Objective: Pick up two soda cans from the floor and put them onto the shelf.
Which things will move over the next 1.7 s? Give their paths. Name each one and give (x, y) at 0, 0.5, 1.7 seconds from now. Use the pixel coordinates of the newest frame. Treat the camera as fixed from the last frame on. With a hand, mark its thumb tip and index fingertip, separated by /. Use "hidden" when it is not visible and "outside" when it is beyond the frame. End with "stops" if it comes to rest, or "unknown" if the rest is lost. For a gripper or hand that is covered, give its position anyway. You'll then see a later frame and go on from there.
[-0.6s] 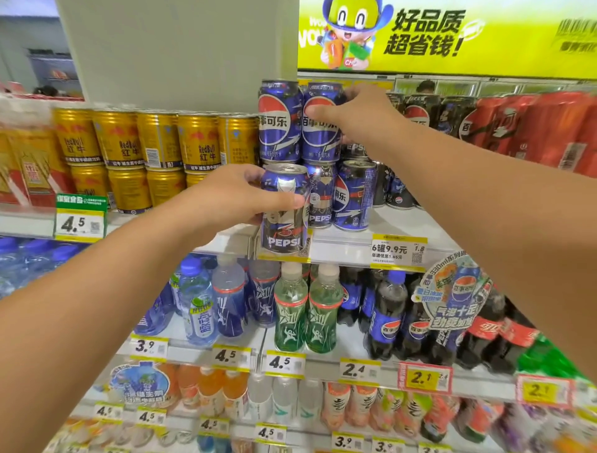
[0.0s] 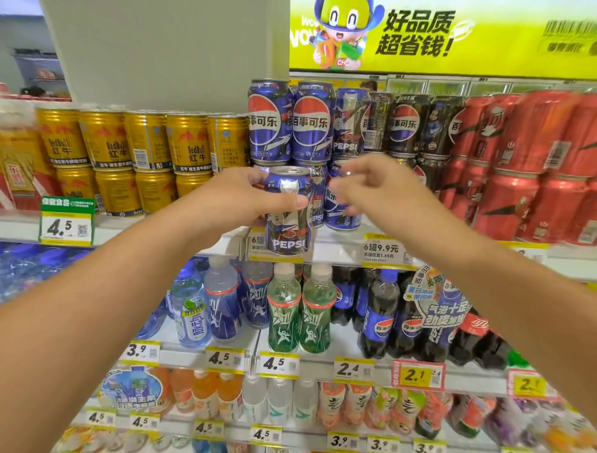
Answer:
blue Pepsi can with character art: (288, 211) (318, 211) (358, 123)
left hand: (309, 202)/(296, 192) (329, 204)/(302, 177) (299, 271)/(286, 217)
right hand: (326, 180)/(338, 166) (307, 224)/(312, 209) (341, 121)/(369, 118)

